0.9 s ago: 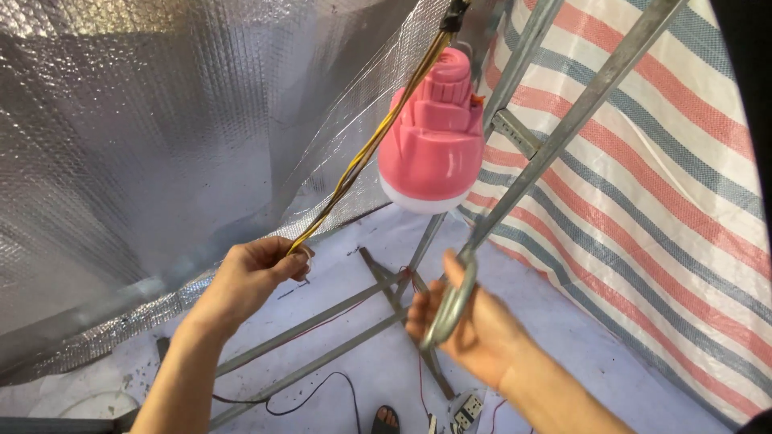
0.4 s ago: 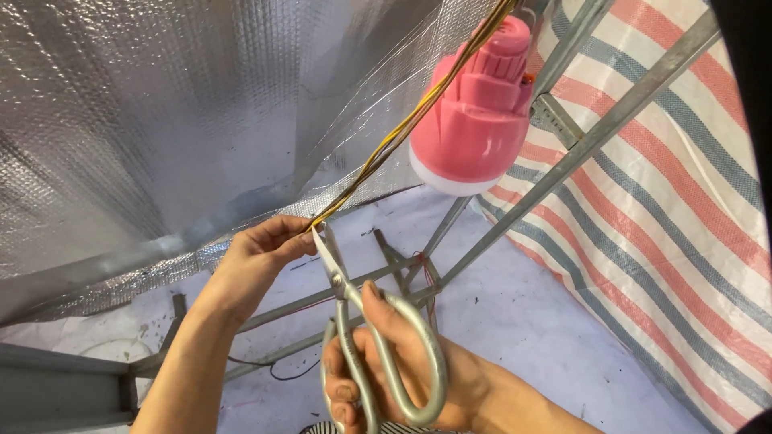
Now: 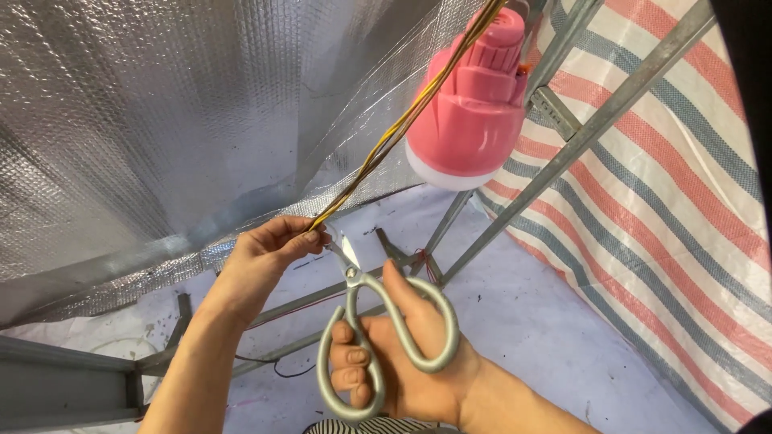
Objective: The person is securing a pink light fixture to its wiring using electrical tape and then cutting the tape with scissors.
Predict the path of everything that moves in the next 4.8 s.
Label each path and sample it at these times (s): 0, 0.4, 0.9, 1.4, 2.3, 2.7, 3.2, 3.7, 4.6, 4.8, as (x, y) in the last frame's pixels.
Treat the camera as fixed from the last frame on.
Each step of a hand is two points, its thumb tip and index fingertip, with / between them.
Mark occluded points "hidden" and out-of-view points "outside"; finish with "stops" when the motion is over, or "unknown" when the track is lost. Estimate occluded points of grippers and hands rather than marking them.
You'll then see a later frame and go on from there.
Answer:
metal scissors: (372, 313) (379, 296) (380, 294) (373, 295) (376, 292) (377, 294) (382, 294) (386, 295) (386, 309) (383, 314)
twisted yellow and brown wires: (359, 177) (366, 175) (371, 182) (371, 184) (376, 189) (380, 192) (385, 189) (385, 189) (358, 186) (354, 185)
left hand: (313, 238)/(320, 231) (316, 242)/(322, 230) (325, 242)/(330, 232) (331, 238)/(337, 230) (342, 239)/(347, 228) (343, 242)/(351, 231) (350, 238)/(355, 229) (350, 237)/(357, 226) (348, 226)/(337, 219) (326, 228)/(315, 213)
right hand: (390, 253)/(351, 337) (396, 249)/(371, 288) (398, 251)/(377, 283) (400, 256)/(368, 279) (405, 262)/(359, 271) (404, 266)/(358, 277) (410, 266)/(382, 288) (416, 259)/(389, 294) (414, 274)/(374, 298) (409, 275)/(370, 302)

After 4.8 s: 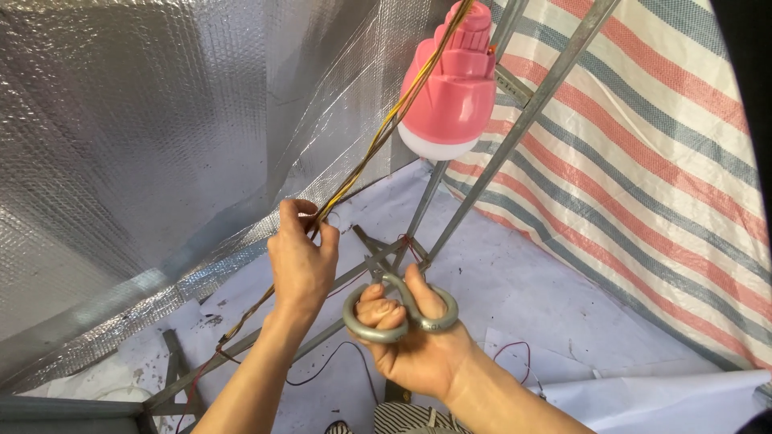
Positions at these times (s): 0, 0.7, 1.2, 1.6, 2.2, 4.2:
metal scissors: (393, 297) (395, 299) (394, 298) (428, 283) (430, 301) outside
left hand: (324, 226)/(312, 214) (321, 220)/(310, 225) (318, 205)/(318, 222) (379, 269)/(372, 282) (386, 292)/(369, 308) outside
right hand: (411, 258)/(380, 287) (410, 261)/(381, 289) (412, 260)/(383, 288) (400, 262)/(387, 263) (409, 285)/(408, 287) outside

